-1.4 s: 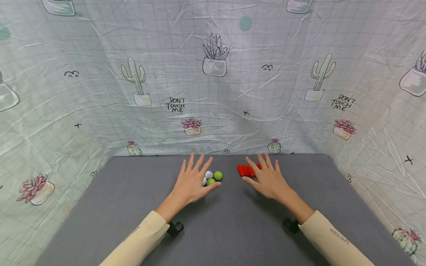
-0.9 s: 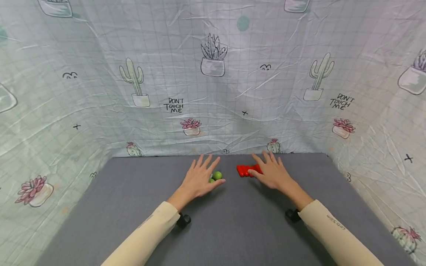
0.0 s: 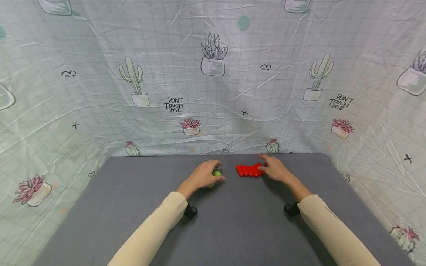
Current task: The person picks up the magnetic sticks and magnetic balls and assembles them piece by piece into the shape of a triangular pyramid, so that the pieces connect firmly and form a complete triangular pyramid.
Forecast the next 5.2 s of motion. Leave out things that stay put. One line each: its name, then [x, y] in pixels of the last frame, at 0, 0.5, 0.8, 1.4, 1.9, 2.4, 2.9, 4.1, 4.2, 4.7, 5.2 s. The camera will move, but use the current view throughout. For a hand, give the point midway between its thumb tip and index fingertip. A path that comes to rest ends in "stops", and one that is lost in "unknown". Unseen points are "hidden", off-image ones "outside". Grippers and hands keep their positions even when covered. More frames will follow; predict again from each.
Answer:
green magnetic ball: [217, 174] [217, 174] [217, 174] [216, 171] [216, 173] [213, 181] [210, 198] [207, 209] stops
red magnetic stick: [260, 168] [260, 168] [261, 168] [261, 167] [261, 167] [261, 167] [262, 167] [259, 182] [256, 185] [249, 193] [240, 200]
left hand: [222, 172] [221, 175] [221, 175] [219, 171] [219, 173] [216, 182] [212, 199] [208, 210] stops
right hand: [257, 162] [259, 164] [260, 165] [260, 166] [261, 166] [261, 166] [261, 167] [258, 183] [257, 185] [249, 194] [240, 200]

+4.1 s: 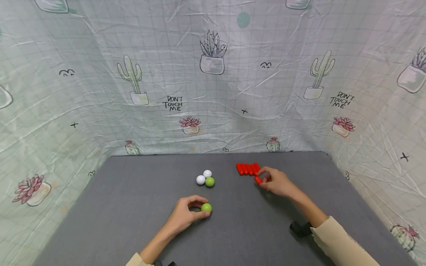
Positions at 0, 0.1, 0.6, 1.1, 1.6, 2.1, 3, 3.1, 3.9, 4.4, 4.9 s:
red magnetic stick: [259, 181] [256, 184] [248, 192] [239, 199] [232, 201] [227, 203] [219, 206] [219, 207] [216, 211] stops
right hand: [258, 182] [257, 184] [249, 193] [240, 199] [232, 202] [227, 203] [219, 206] [218, 208] [217, 212] [213, 192] [208, 183]

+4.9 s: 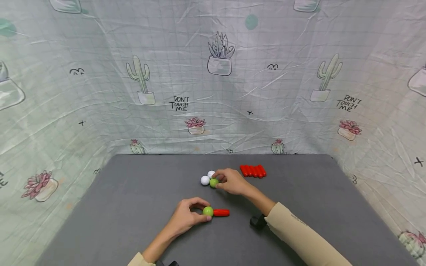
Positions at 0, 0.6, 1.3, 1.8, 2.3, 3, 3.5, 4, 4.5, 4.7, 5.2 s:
green magnetic ball: [214, 183] [217, 186] [223, 189] [235, 200] [242, 206] [237, 209] stops
right hand: [213, 184] [215, 186] [220, 189] [232, 202] [239, 207] [234, 211] [233, 212] [233, 212] [234, 210] [237, 204] [249, 188]

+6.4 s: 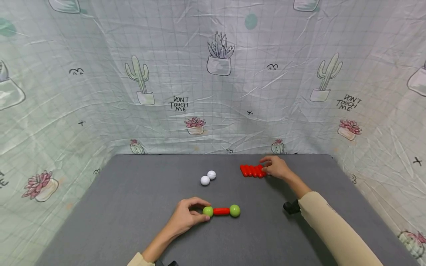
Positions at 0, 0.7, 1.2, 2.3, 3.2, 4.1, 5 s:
red magnetic stick: [263, 171] [265, 171] [266, 172] [255, 179] [233, 192] [228, 198] [228, 200]
right hand: [260, 166] [262, 170] [263, 169] [252, 177] [230, 191] [226, 197] [227, 198]

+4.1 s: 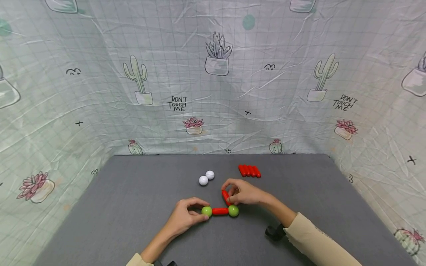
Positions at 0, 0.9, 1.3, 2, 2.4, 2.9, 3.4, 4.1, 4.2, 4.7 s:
white magnetic ball: [210, 175] [210, 175] [210, 175] [210, 175] [210, 175] [212, 175] [215, 176] [220, 182] [219, 184] [220, 188]
right hand: [224, 197] [225, 197] [226, 196] [211, 175] [212, 174] [211, 173] [212, 176] [216, 184] [216, 186] [217, 190]

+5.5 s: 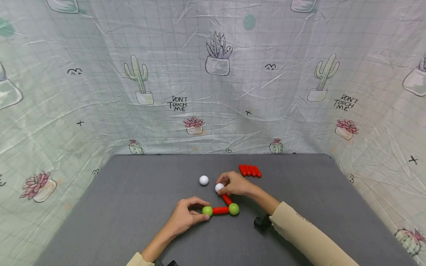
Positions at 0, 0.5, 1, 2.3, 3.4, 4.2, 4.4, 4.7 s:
right hand: [216, 190] [217, 190] [217, 190] [217, 185] [255, 165] [257, 169] stops

